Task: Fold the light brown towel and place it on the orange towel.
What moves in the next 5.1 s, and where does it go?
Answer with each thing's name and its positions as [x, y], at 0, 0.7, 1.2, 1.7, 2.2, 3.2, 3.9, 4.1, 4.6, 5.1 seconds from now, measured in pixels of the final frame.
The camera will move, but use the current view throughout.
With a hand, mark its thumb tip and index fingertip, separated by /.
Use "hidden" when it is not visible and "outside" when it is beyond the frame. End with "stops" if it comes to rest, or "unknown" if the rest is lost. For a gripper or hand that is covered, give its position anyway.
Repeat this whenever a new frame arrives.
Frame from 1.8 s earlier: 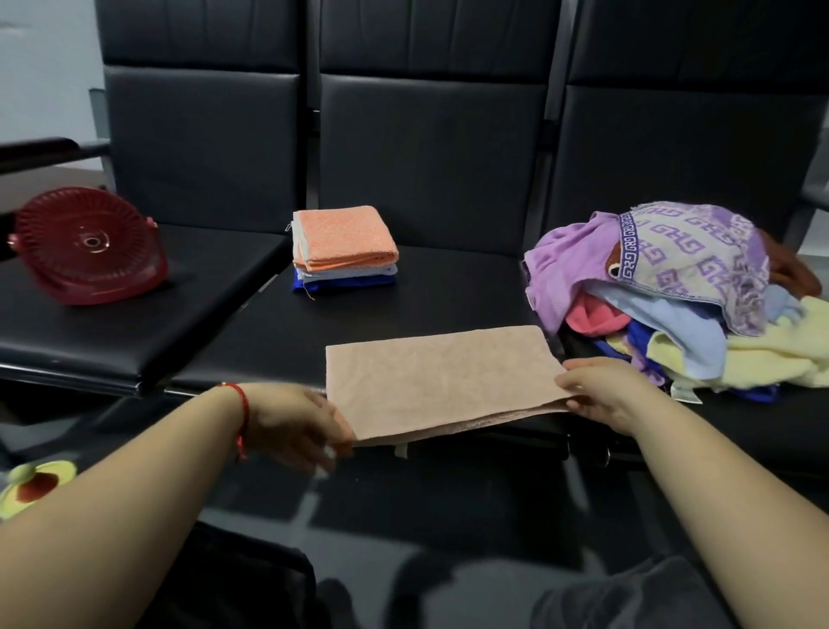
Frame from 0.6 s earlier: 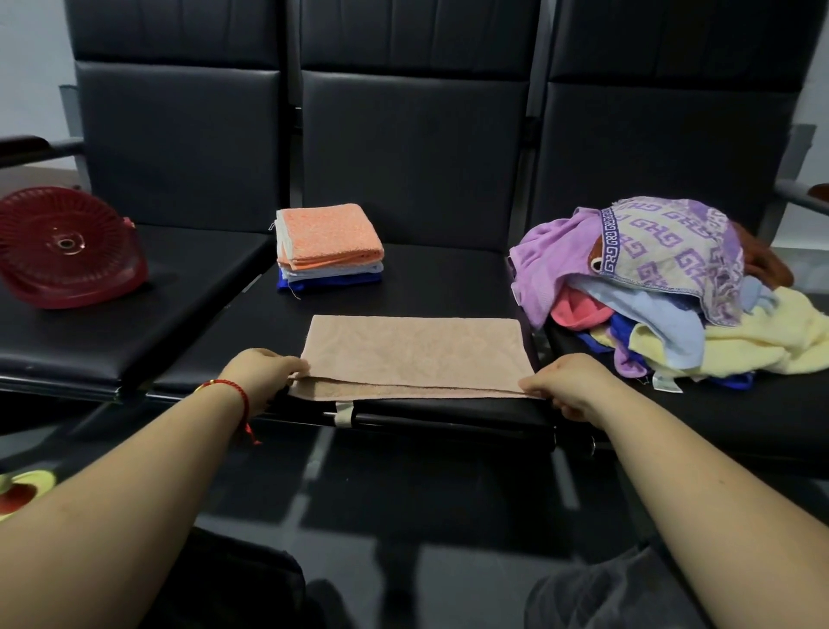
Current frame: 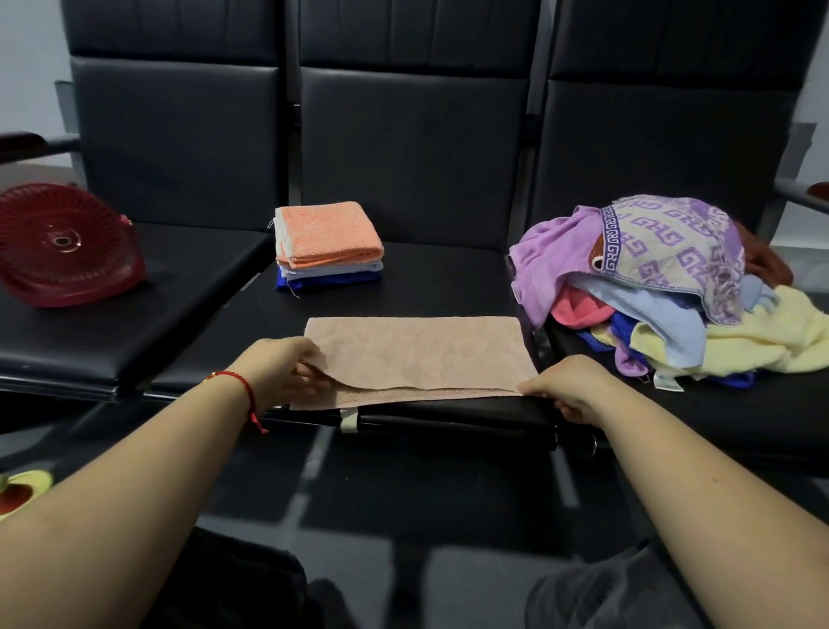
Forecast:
light brown towel: [417, 358] [414, 355] [414, 356] [415, 355] [422, 348] [400, 353] [368, 356] [368, 355] [353, 300] [322, 215]
left hand: [320, 356]/[322, 363] [302, 373]/[301, 376] [298, 384]/[289, 391] [303, 382]/[300, 383] [271, 291]/[294, 277] [326, 387]/[324, 385] [317, 373]/[313, 373] [313, 378]/[322, 351] [321, 302]/[320, 275] [302, 214]/[289, 193]
right hand: [517, 394]/[535, 394] [525, 366]/[525, 366] [516, 374]/[525, 380] [520, 371]/[523, 374] [565, 283]/[566, 273] [464, 272]/[471, 266] [411, 362]/[437, 356] [403, 362]/[415, 364] [395, 304]/[375, 274] [355, 214]/[345, 192]

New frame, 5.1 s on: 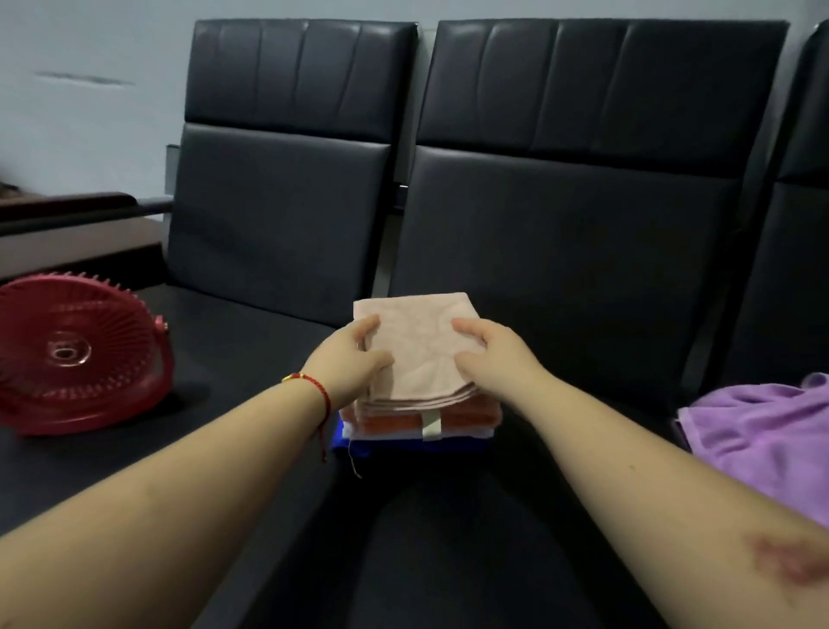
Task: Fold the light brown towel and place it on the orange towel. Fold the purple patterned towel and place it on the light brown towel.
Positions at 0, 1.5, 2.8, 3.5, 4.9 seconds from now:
light brown towel: [417, 350] [422, 367] stops
left hand: [389, 348]/[376, 310] outside unknown
right hand: [466, 355]/[453, 315] outside unknown

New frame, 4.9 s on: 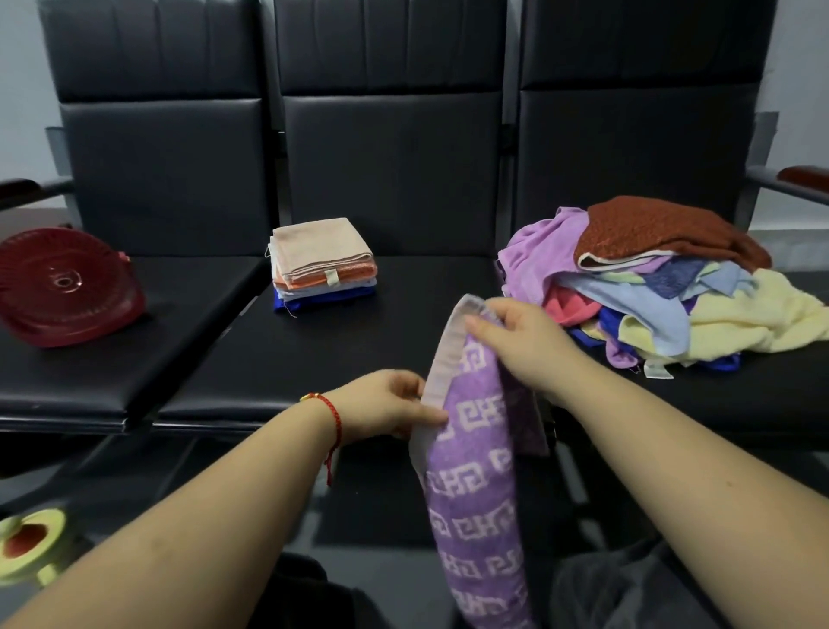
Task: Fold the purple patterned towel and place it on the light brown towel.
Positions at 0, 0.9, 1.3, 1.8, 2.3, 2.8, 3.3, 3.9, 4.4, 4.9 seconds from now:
purple patterned towel: [473, 460] [526, 432] [498, 409] [454, 427] [443, 428] [436, 424] [446, 411] [460, 418] [450, 395] [458, 376]
left hand: [451, 422]/[441, 409] [465, 432]/[461, 431] [396, 359]/[388, 366] [447, 332]/[449, 339] [449, 322]/[462, 327] [433, 325]/[445, 330] [382, 330]/[384, 333] [382, 328]/[373, 351] [384, 331]/[395, 344] [398, 323]/[399, 332]
right hand: [463, 318]/[471, 341] [624, 263]/[608, 268] [618, 308]/[617, 318] [439, 325]/[452, 338] [450, 333]/[449, 315] [431, 355]/[445, 327] [496, 338]/[495, 313] [506, 314]/[515, 311] [502, 316]/[513, 337] [504, 279]/[491, 313]

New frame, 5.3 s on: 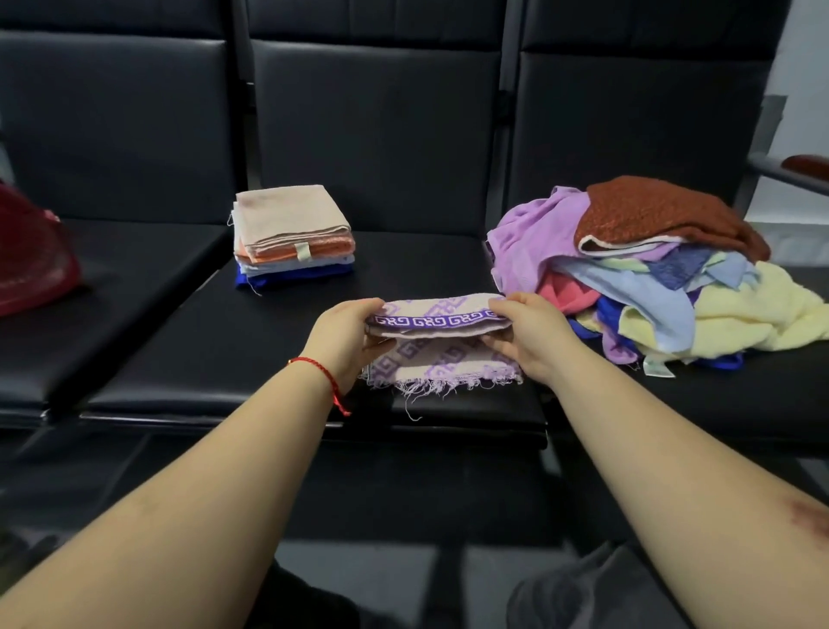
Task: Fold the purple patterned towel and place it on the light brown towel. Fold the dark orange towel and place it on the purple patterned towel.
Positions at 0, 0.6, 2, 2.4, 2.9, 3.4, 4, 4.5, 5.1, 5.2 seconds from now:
purple patterned towel: [438, 340] [439, 355] [426, 361] [347, 257] [289, 203] stops
dark orange towel: [667, 217] [667, 217] [667, 217] [667, 217] [667, 217] [667, 217] [667, 217] [685, 210] [752, 152] [721, 172]
left hand: [381, 306]/[385, 307] [377, 351]/[389, 334] [376, 367]/[368, 353] [299, 262]/[291, 239] [249, 213]/[238, 199] [371, 215]/[369, 202] [599, 242]/[574, 217] [635, 192]/[655, 186] outside outside
right hand: [486, 308]/[496, 306] [491, 355]/[497, 356] [480, 357]/[475, 349] [402, 239]/[384, 229] [341, 195]/[331, 182] [446, 242]/[445, 232] [683, 242]/[684, 211] [663, 226]/[689, 180] outside outside/[800, 82]

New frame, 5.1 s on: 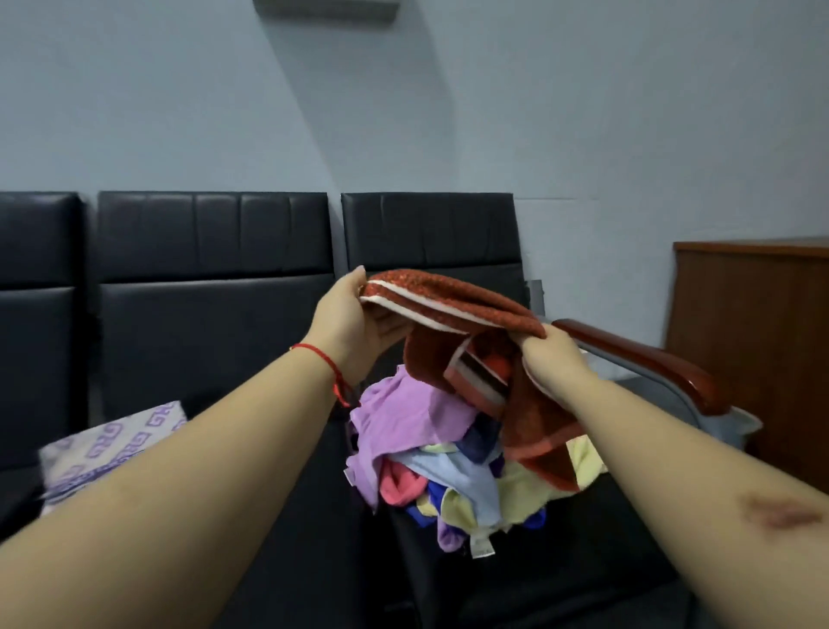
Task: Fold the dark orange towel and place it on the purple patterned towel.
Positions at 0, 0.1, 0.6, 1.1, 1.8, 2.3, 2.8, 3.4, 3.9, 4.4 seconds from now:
dark orange towel: [490, 357] [469, 379] outside outside outside outside outside outside outside outside
left hand: [368, 269]/[407, 281] [340, 251]/[381, 278] [166, 533]/[184, 539] outside outside [156, 580]/[202, 582] outside [153, 572]/[250, 595] [194, 589]/[217, 605] [89, 613]/[90, 619]
right hand: [512, 324]/[507, 337] [482, 324]/[472, 340] [285, 583]/[268, 608] [339, 598]/[342, 607] [228, 628]/[250, 606] outside [277, 540]/[232, 591] outside [298, 622]/[288, 615] [357, 587]/[351, 593]

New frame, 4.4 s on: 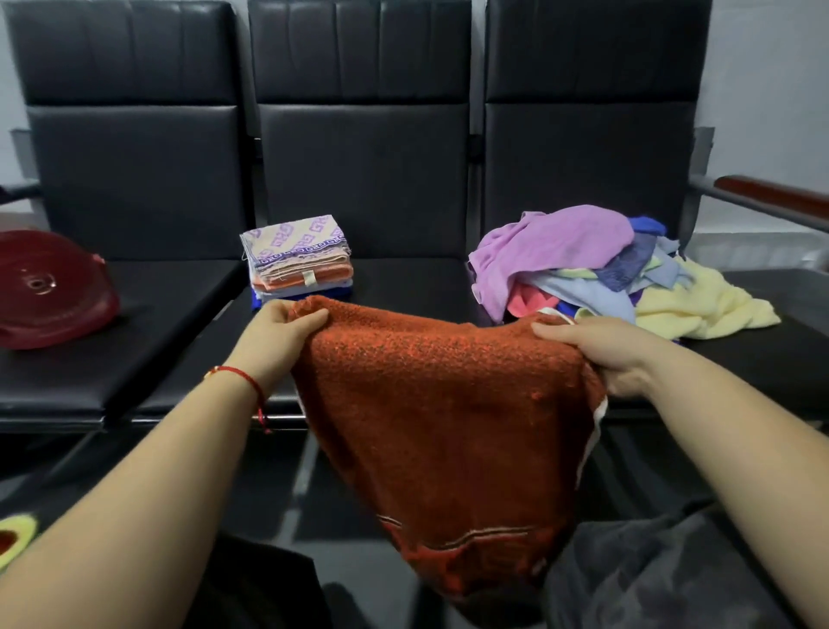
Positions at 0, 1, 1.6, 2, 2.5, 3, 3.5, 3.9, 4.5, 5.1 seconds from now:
dark orange towel: [447, 434] [448, 466] [432, 502] [413, 388] [401, 390] [394, 377] [405, 372] [400, 378] [400, 390] [388, 361]
left hand: [330, 312]/[331, 316] [255, 347]/[269, 335] [280, 376]/[248, 415] [327, 345]/[320, 328] [361, 337]/[345, 312] [362, 320]/[321, 317] [295, 355]/[253, 355] [300, 431]/[287, 461] [304, 475]/[321, 457] [266, 363]/[266, 367]
right hand: [525, 334]/[519, 337] [592, 348]/[603, 355] [561, 350]/[601, 374] [462, 363]/[474, 339] [428, 327]/[450, 287] [426, 317]/[436, 319] [479, 367]/[490, 324] [515, 408]/[521, 410] [522, 431]/[521, 432] [517, 347]/[520, 349]

